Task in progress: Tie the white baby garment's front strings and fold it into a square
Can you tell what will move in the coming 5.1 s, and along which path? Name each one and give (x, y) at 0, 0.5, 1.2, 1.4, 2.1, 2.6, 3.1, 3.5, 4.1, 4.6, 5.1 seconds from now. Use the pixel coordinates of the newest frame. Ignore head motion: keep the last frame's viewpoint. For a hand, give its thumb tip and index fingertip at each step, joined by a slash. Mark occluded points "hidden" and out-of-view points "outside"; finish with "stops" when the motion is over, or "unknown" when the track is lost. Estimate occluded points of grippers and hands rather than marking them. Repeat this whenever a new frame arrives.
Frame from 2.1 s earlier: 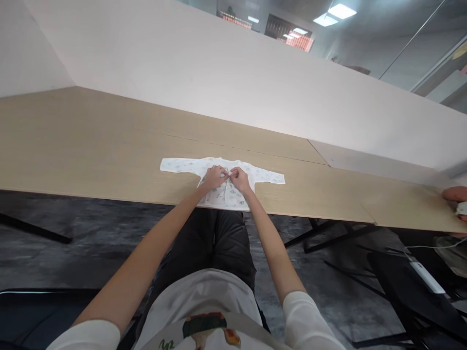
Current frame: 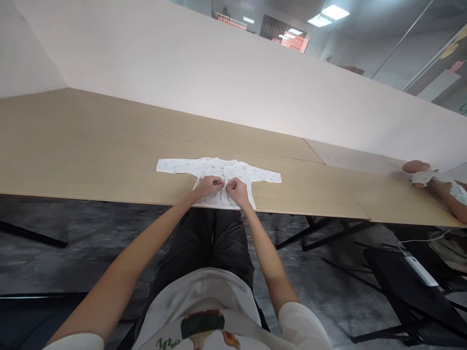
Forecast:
left hand: (222, 186)/(224, 187) (225, 186)/(225, 186) (220, 173)/(222, 173) (220, 164)/(223, 166) (223, 168)/(226, 168) (223, 167)/(226, 166) (224, 167)/(226, 166) (224, 168)/(225, 166) (221, 169)/(224, 165) (220, 173)/(223, 175) (226, 177)/(227, 176)
right hand: (229, 188)/(229, 186) (227, 185)/(226, 184) (230, 175)/(231, 172) (222, 169)/(225, 170) (230, 171)/(227, 168) (229, 167)/(225, 171) (227, 170)/(226, 170) (227, 169)/(226, 170) (229, 170)/(227, 170) (227, 171)/(224, 173) (230, 176)/(227, 170)

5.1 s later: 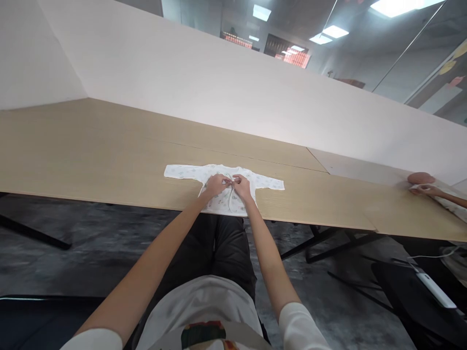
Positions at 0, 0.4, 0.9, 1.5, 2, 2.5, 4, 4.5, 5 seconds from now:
left hand: (231, 184)/(232, 183) (229, 182)/(231, 181) (229, 181)/(230, 179) (227, 182)/(230, 181) (224, 189)/(228, 191) (230, 193)/(231, 194) (226, 193)/(230, 192) (230, 201)/(232, 190) (197, 172)/(195, 170)
right hand: (234, 183)/(232, 177) (236, 182)/(231, 177) (232, 183)/(229, 179) (233, 184)/(230, 183) (228, 190)/(227, 189) (234, 193)/(232, 188) (233, 195)/(230, 193) (233, 197)/(229, 193) (256, 177)/(256, 178)

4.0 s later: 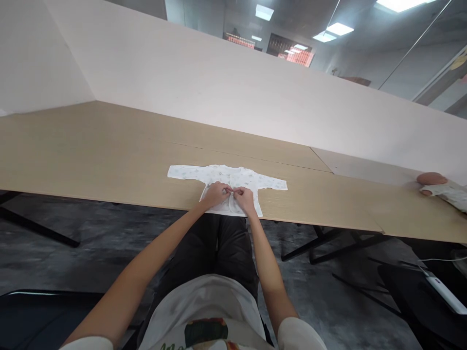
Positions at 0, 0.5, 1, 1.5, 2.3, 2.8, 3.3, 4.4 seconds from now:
white patterned baby garment: (231, 190) (231, 190) (230, 192) (239, 146) (229, 186) stops
left hand: (228, 193)/(232, 192) (232, 201)/(235, 190) (200, 172)/(198, 170) (198, 129)/(191, 128) (171, 181)/(175, 180) (159, 177)/(163, 176) (170, 180)/(169, 174) (167, 180)/(168, 172)
right hand: (236, 194)/(232, 193) (235, 197)/(231, 193) (259, 177)/(259, 178) (282, 144)/(287, 149) (289, 200)/(285, 196) (298, 196)/(295, 193) (285, 185)/(287, 180) (223, 190)/(218, 181)

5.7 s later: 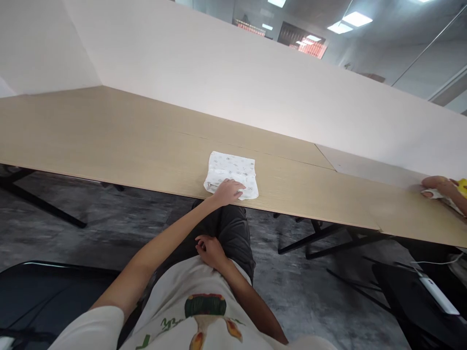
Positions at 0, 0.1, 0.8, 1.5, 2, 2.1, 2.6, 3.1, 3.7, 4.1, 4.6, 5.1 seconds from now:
left hand: (240, 191)/(245, 190) (230, 186)/(236, 185) (204, 187)/(207, 189) (203, 186)/(207, 187) (203, 183)/(207, 181) (203, 175)/(208, 172) (211, 161)/(211, 163) (209, 162)/(210, 163) (210, 163)/(212, 163) (201, 153)/(206, 156) (203, 153)/(208, 160) (206, 157)/(209, 162)
right hand: (197, 245)/(192, 244) (206, 240)/(200, 238) (257, 197)/(251, 194) (259, 198)/(252, 197) (261, 193)/(258, 192) (263, 186)/(260, 186) (254, 167)/(253, 173) (252, 170)/(252, 169) (252, 170)/(251, 168) (262, 166)/(257, 169) (261, 167)/(258, 167) (259, 168)/(256, 168)

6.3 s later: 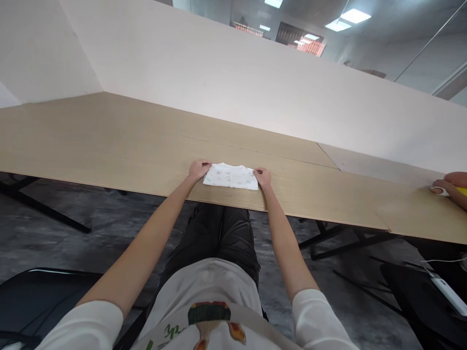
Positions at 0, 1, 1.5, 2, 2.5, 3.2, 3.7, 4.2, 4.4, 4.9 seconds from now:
white patterned baby garment: (231, 176) (232, 175) (231, 176) (231, 176) (245, 126) (239, 166) (239, 178) (240, 175) (240, 175) (238, 181)
left hand: (211, 165)/(213, 165) (211, 165)/(213, 164) (211, 165)/(212, 165) (213, 165)/(214, 164) (215, 93)/(215, 93) (217, 143)/(209, 142) (202, 162)/(196, 163) (199, 149)/(199, 148) (211, 161)/(213, 157) (219, 185)/(222, 179)
right hand: (254, 172)/(254, 171) (255, 171)/(254, 171) (255, 172)/(254, 171) (254, 171)/(254, 170) (294, 103)/(292, 111) (266, 153)/(278, 155) (277, 171)/(280, 172) (277, 167)/(279, 169) (280, 174)/(283, 175) (294, 178)/(293, 176)

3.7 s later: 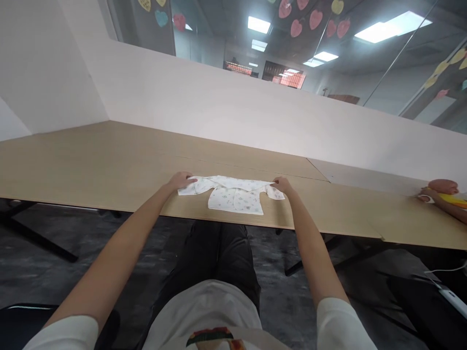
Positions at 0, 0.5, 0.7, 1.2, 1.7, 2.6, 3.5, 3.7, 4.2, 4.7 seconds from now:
left hand: (200, 180)/(194, 182) (198, 169)/(197, 167) (209, 179)/(211, 175) (217, 202)/(219, 196) (234, 183)/(234, 184) (236, 183)/(236, 185) (235, 189)/(236, 190) stops
right hand: (271, 185)/(274, 186) (271, 181)/(273, 184) (275, 188)/(277, 189) (288, 191)/(287, 190) (238, 184)/(235, 182) (240, 184)/(238, 183) (244, 180)/(243, 179) (242, 184)/(239, 183) (241, 190)/(237, 188) (240, 188)/(239, 185)

